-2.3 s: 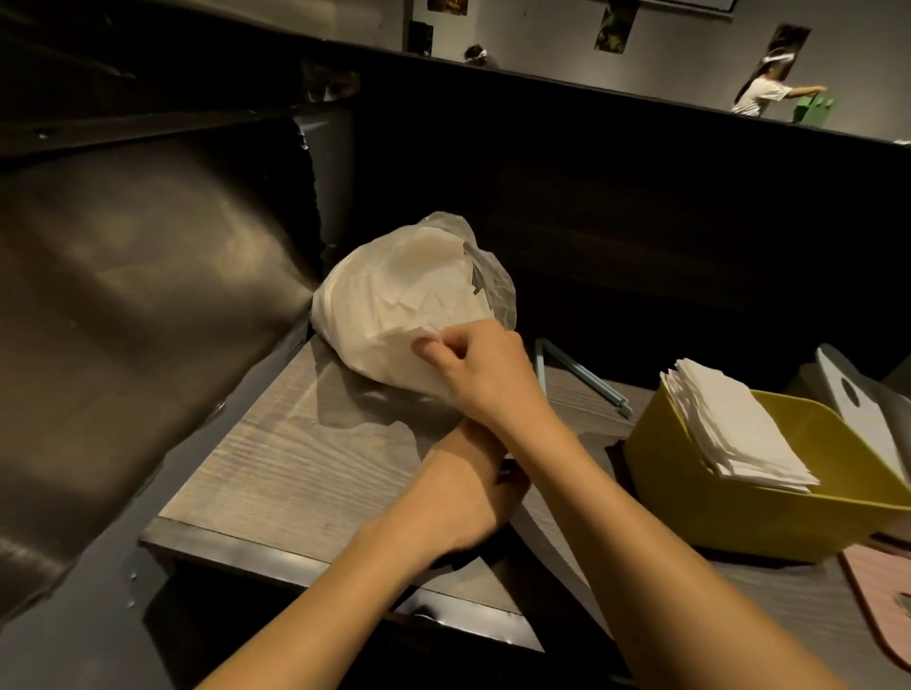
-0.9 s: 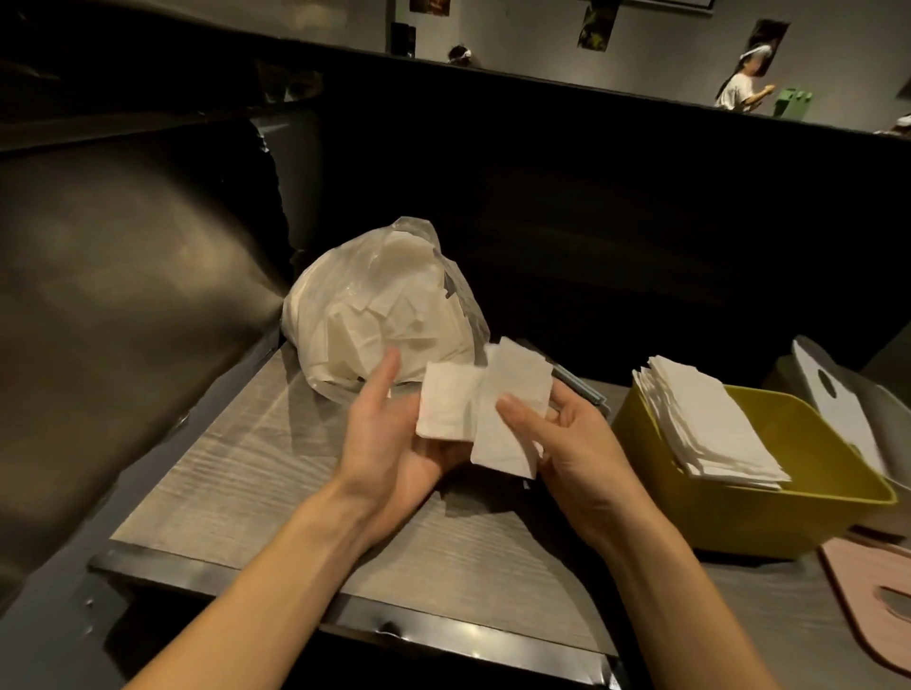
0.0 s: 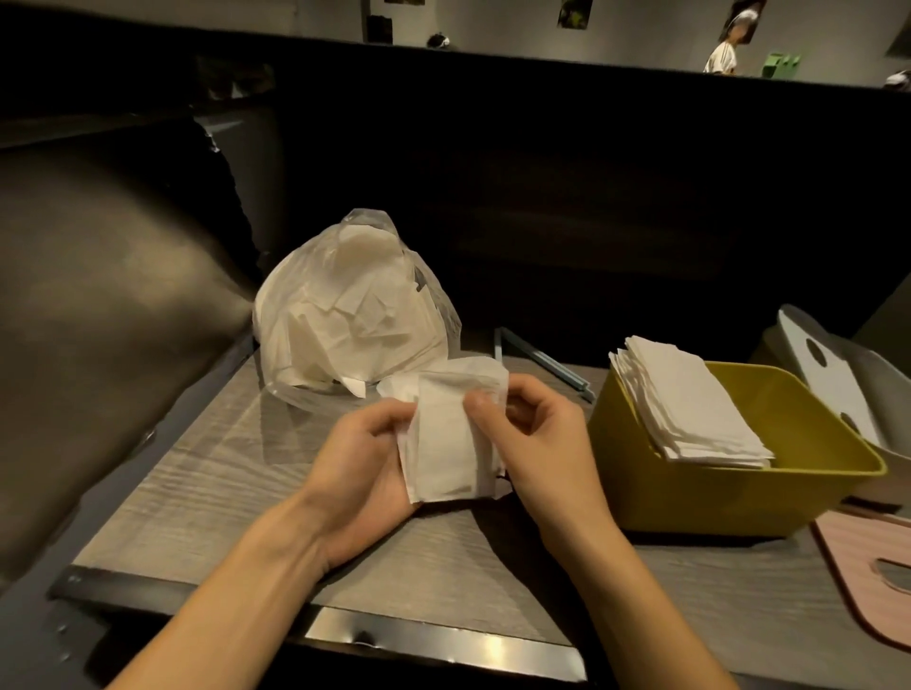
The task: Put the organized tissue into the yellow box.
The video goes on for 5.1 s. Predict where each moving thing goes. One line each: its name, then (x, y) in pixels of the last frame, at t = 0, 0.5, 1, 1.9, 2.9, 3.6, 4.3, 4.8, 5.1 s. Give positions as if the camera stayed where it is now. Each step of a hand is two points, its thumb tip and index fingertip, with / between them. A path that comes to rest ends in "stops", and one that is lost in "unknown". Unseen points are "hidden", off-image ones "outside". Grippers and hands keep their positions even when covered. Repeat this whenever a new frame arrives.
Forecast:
stack of white tissues: (450, 432) (458, 446) (456, 457) (436, 478) (428, 471) (427, 459) (445, 440) (439, 453) (452, 457)
left hand: (437, 404)/(492, 397) (478, 470)/(496, 429) (468, 433)/(496, 430) (446, 456)/(473, 433) (444, 450)/(470, 435) (443, 442)/(469, 424) (425, 383)/(472, 382) (470, 466)/(490, 413) (465, 489)/(488, 415)
right hand: (474, 398)/(468, 383) (486, 382)/(471, 381) (582, 339)/(566, 328) (361, 329)/(386, 258) (343, 293)/(373, 260) (360, 301)/(362, 295) (479, 369)/(481, 357) (507, 347)/(497, 339) (494, 362)/(492, 355)

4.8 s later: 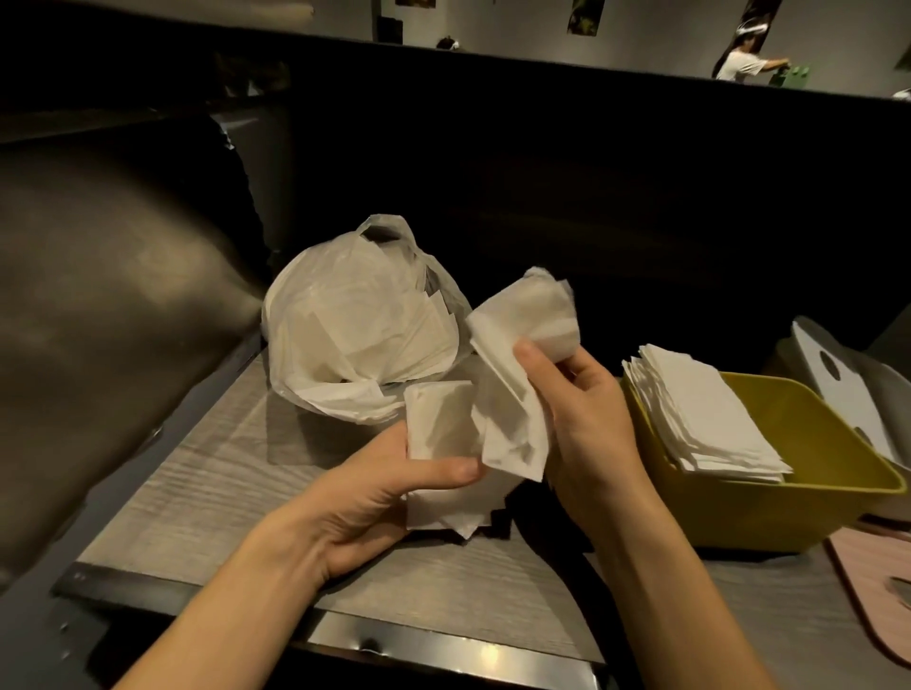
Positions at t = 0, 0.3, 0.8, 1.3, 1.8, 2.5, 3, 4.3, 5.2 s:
stack of white tissues: (448, 458) (461, 463) (449, 451) (443, 441) (453, 447) (451, 448) (446, 448) (495, 456) (493, 466)
left hand: (481, 472)/(501, 418) (475, 495)/(498, 420) (443, 426)/(485, 407) (405, 380)/(471, 389) (456, 419)/(476, 406) (458, 425)/(481, 409) (417, 373)/(474, 396) (497, 447)/(457, 356) (452, 497)/(479, 387)
right hand: (520, 351)/(509, 343) (505, 366)/(503, 359) (478, 388)/(474, 376) (494, 398)/(482, 383) (496, 409)/(493, 411) (502, 398)/(486, 391) (473, 403)/(463, 397) (515, 476)/(546, 374) (528, 480)/(541, 387)

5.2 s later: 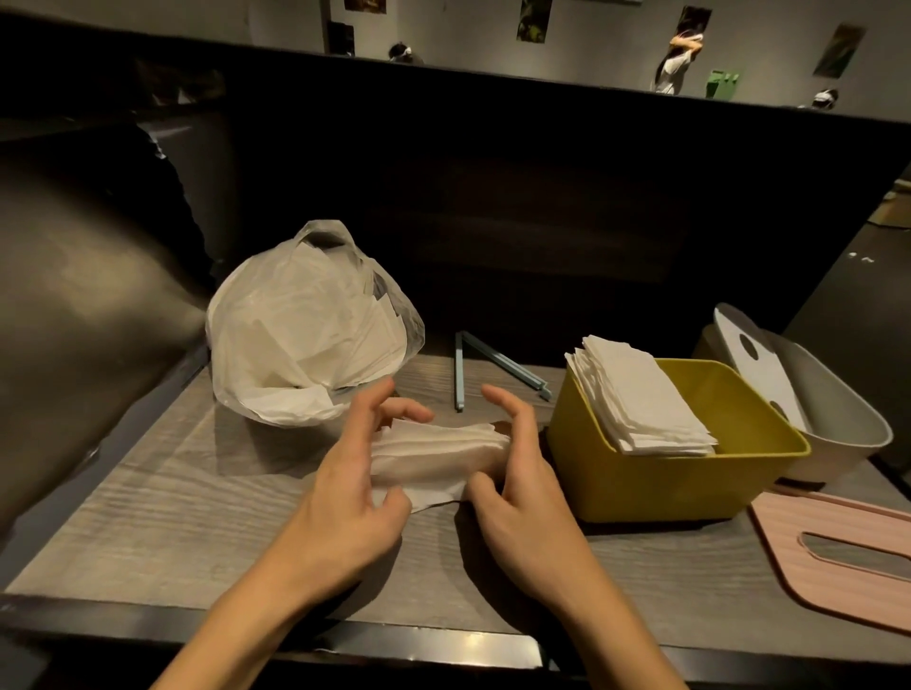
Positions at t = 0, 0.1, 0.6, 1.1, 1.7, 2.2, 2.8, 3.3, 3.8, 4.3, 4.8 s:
stack of white tissues: (437, 460) (438, 458) (462, 460) (454, 446) (440, 465) (545, 454) (714, 396) (707, 424) (699, 437) (718, 435) hidden
left hand: (399, 493)/(418, 385) (410, 485)/(408, 387) (422, 418)/(445, 423) (446, 469)/(420, 392) (411, 469)/(401, 399) (524, 375)/(506, 386) (689, 336)/(690, 340) (708, 358)/(674, 366) (705, 383)/(668, 413) (649, 292)/(663, 320) (402, 394)/(403, 407)
right hand: (474, 471)/(480, 381) (472, 476)/(485, 379) (468, 480)/(491, 380) (478, 452)/(489, 389) (465, 459)/(473, 398) (573, 446)/(592, 412) (729, 406)/(722, 400) (750, 439)/(716, 411) (758, 472)/(716, 451) (685, 303)/(651, 303) (372, 326)/(357, 327)

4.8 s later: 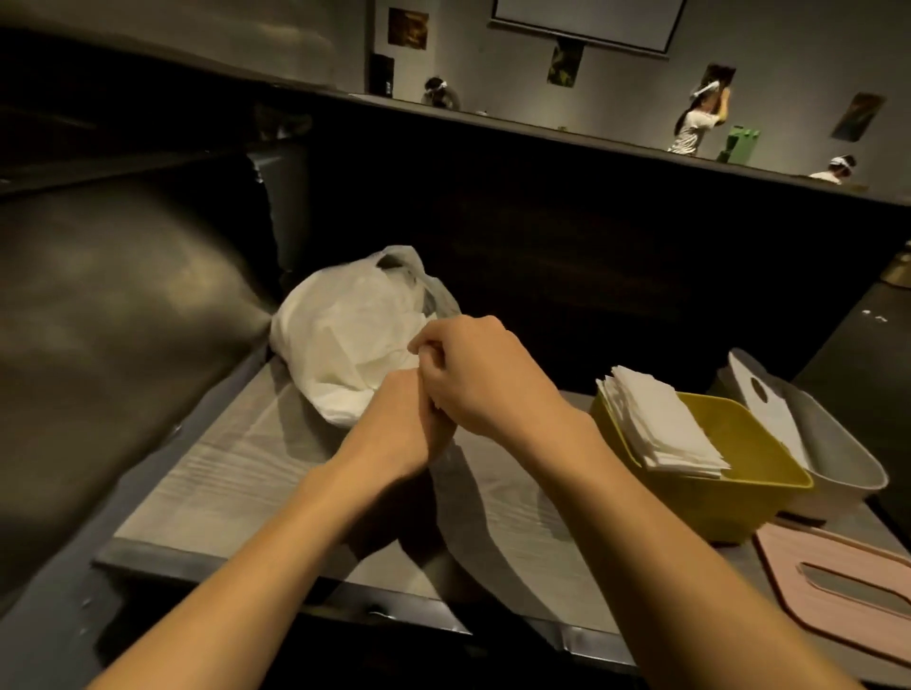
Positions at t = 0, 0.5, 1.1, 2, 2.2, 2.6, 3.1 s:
clear plastic bag of tissues: (362, 333) (357, 330) (355, 331) (409, 350) (392, 344) stops
stack of white tissues: hidden hidden hidden (477, 367) (490, 342) (497, 380) (505, 415)
left hand: (443, 403)/(442, 415) (383, 402)/(395, 388) (393, 413)/(394, 380) (391, 327)/(419, 288) (490, 405)/(509, 423) (488, 504)/(535, 501) (466, 429)/(495, 422)
right hand: (428, 342)/(411, 341) (408, 354)/(428, 329) (403, 346)/(410, 355) (450, 360)/(450, 357) (494, 350)/(488, 354) (513, 372)/(498, 389) (537, 415)/(495, 404)

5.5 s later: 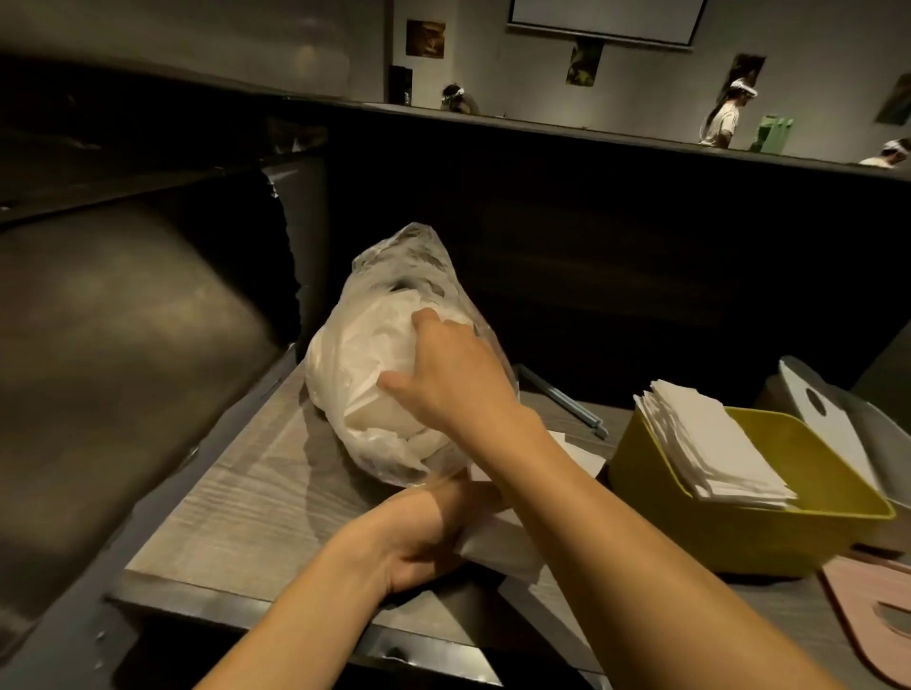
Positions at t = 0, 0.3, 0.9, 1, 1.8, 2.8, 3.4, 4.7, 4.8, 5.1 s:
clear plastic bag of tissues: (401, 359) (404, 357) (399, 362) (403, 367) (420, 362) stops
stack of white tissues: hidden (520, 511) (503, 514) (504, 513) (505, 507) (512, 472) (514, 473) (508, 486) (510, 492) (498, 492)
right hand: (387, 371)/(419, 326) (395, 333)/(403, 344) (411, 306)/(427, 297) (405, 350)/(425, 315) (362, 389)/(381, 343) (549, 417)/(516, 421) (563, 435)/(549, 414) (557, 478)/(537, 462) (526, 474)/(516, 458) (517, 449)/(516, 441)

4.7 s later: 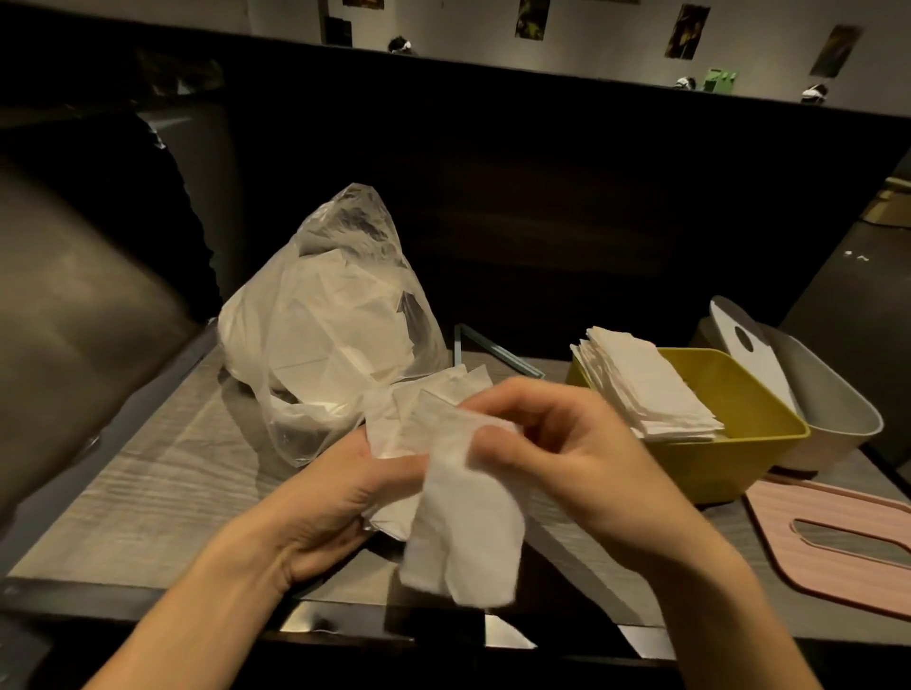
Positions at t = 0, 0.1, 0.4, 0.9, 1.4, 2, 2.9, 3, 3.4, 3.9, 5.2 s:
stack of white tissues: (427, 448) (433, 454) (424, 455) (434, 492) (444, 489) (434, 481) (431, 467) (416, 463) (424, 475) (434, 469) (463, 468)
left hand: (455, 469)/(478, 426) (455, 467)/(483, 430) (405, 388)/(464, 400) (445, 519)/(451, 441) (452, 525)/(453, 445) (409, 427)/(445, 422) (438, 466)/(446, 423) (434, 448)/(446, 415) (433, 458)/(441, 423) (430, 433)/(450, 414) (453, 474)/(406, 379)
right hand: (469, 434)/(448, 420) (445, 434)/(435, 418) (442, 409)/(442, 402) (501, 425)/(498, 401) (511, 413)/(513, 388) (476, 431)/(464, 412) (597, 350)/(589, 344) (501, 385)/(495, 389) (487, 416)/(519, 373) (468, 431)/(502, 374) (486, 498)/(503, 396)

